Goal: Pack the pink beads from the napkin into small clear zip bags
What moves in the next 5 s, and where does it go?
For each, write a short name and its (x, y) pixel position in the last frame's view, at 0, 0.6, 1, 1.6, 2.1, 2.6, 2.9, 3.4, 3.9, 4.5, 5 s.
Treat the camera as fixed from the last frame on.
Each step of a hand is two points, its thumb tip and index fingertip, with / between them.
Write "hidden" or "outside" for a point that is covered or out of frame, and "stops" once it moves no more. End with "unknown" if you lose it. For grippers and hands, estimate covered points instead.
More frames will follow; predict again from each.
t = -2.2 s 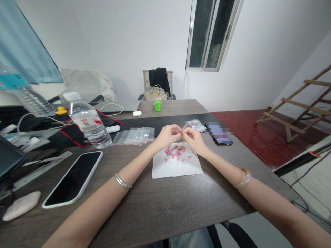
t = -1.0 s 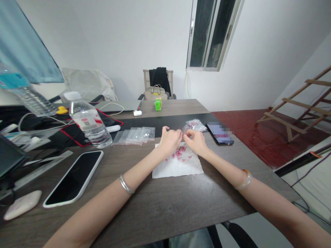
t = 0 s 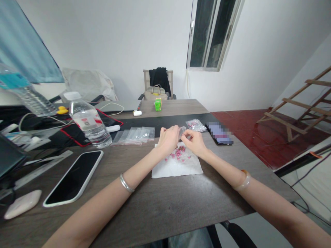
small clear zip bag: (182, 132) (182, 131) (183, 134) (185, 133) (187, 131) (181, 136) (176, 140) (178, 140) (181, 139) (173, 136) (169, 132)
left hand: (178, 131)/(179, 134) (178, 131)/(181, 133) (177, 130)/(181, 131) (184, 131)/(184, 132) (184, 134)/(185, 127) (178, 165)/(173, 141) (178, 165)/(174, 148) (178, 165)/(173, 145) (171, 150)/(164, 132) (167, 147)/(166, 140) (165, 145)/(162, 137)
right hand: (183, 136)/(183, 140) (186, 127)/(183, 131) (188, 123)/(181, 130) (190, 121)/(184, 130) (189, 122)/(186, 126) (176, 137)/(178, 132) (171, 153)/(170, 138) (172, 149)/(172, 134) (181, 139)/(179, 131) (173, 142)/(173, 134) (172, 143)/(172, 138)

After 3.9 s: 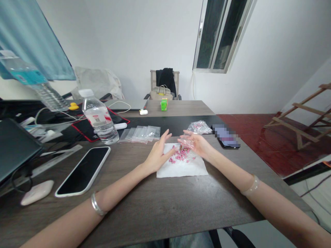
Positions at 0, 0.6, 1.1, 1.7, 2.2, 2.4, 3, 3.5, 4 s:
small clear zip bag: (187, 140) (180, 136) (176, 133) (175, 131) (157, 127) (156, 130) stops
left hand: (177, 150)/(170, 131) (173, 147)/(172, 139) (171, 144)/(168, 136) (166, 140)/(165, 135) (149, 132)/(148, 129) (155, 137)/(156, 130) (160, 131)/(160, 125) stops
right hand: (187, 139)/(185, 132) (179, 142)/(179, 134) (178, 142)/(178, 137) (177, 140)/(177, 134) (160, 136)/(162, 125) (160, 139)/(162, 128) (156, 139)/(163, 125) (159, 138)/(161, 131) (205, 135)/(201, 134)

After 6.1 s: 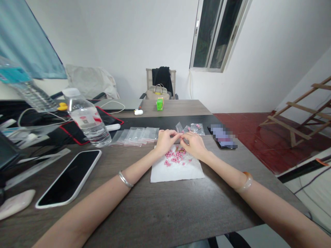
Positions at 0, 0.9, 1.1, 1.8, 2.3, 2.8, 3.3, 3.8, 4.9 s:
small clear zip bag: (179, 130) (178, 131) (178, 130) (177, 131) (180, 130) (179, 132) (182, 132) (183, 136) (183, 136)
left hand: (181, 134)/(180, 139) (180, 136)/(180, 140) (180, 137)/(180, 140) (180, 136)/(180, 140) (178, 134)/(177, 137) (177, 135)/(176, 139) (178, 133)/(179, 133) (180, 136)/(185, 133) (175, 132)/(179, 137)
right hand: (182, 139)/(179, 141) (183, 138)/(181, 139) (183, 138)/(181, 141) (182, 138)/(182, 140) (187, 133)/(185, 135) (185, 135)/(184, 137) (185, 128)/(184, 131) (184, 130)/(183, 132) (177, 148)/(176, 136)

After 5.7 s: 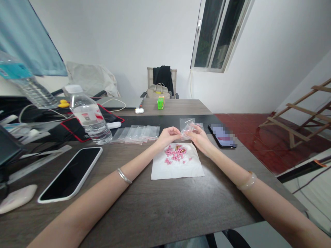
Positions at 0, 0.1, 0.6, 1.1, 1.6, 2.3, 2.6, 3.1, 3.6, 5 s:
small clear zip bag: (187, 128) (188, 127) (183, 125) (181, 125) (177, 128) (183, 122) (182, 123) (164, 123) (160, 132) (162, 133)
left hand: (183, 137)/(180, 135) (182, 135)/(178, 133) (181, 133)/(180, 130) (180, 128)/(179, 131) (178, 125)/(177, 131) (181, 131)/(180, 135) (180, 132)/(178, 136) (161, 134)/(158, 133) (156, 141)/(150, 137) (169, 135)/(166, 129)
right hand: (186, 133)/(189, 126) (186, 131)/(189, 127) (187, 131)/(188, 128) (185, 130)/(186, 126) (180, 135)/(180, 132) (185, 132)/(185, 133) (183, 134)/(182, 136) (168, 132)/(170, 138) (164, 140)/(169, 141) unknown

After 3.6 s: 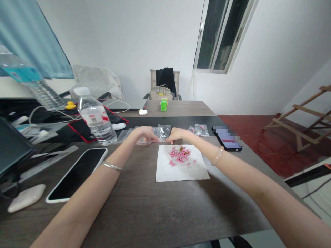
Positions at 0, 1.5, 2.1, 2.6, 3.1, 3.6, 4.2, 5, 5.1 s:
left hand: (159, 143)/(153, 139) (173, 137)/(169, 130) (181, 135)/(182, 138) (181, 134)/(182, 138) (180, 134)/(179, 140) (180, 132)/(180, 132) (176, 131)/(180, 131) (187, 132)/(186, 127) (188, 132)/(186, 130)

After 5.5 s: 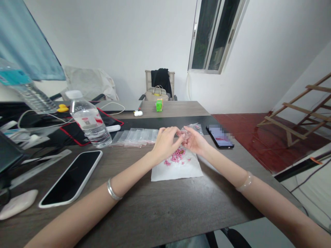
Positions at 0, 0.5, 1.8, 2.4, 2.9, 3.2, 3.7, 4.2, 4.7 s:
small clear zip bag: (185, 135) (191, 142) (167, 130) (165, 132) (164, 135) (166, 136) (168, 136) (165, 137) (165, 137)
left hand: (183, 136)/(181, 137) (187, 173)/(184, 151) (163, 137)/(166, 143) (159, 137)/(158, 146) (158, 136)/(156, 145) (163, 135)/(165, 133) (169, 138)/(171, 134) (169, 139)/(169, 132) (168, 138)/(167, 132)
right hand: (184, 127)/(184, 131) (183, 148)/(186, 143) (171, 127)/(173, 123) (168, 135)/(169, 128) (169, 137)/(170, 128) (170, 138)/(168, 132) (172, 139)/(169, 136) (188, 136)/(185, 133) (195, 134)/(193, 136)

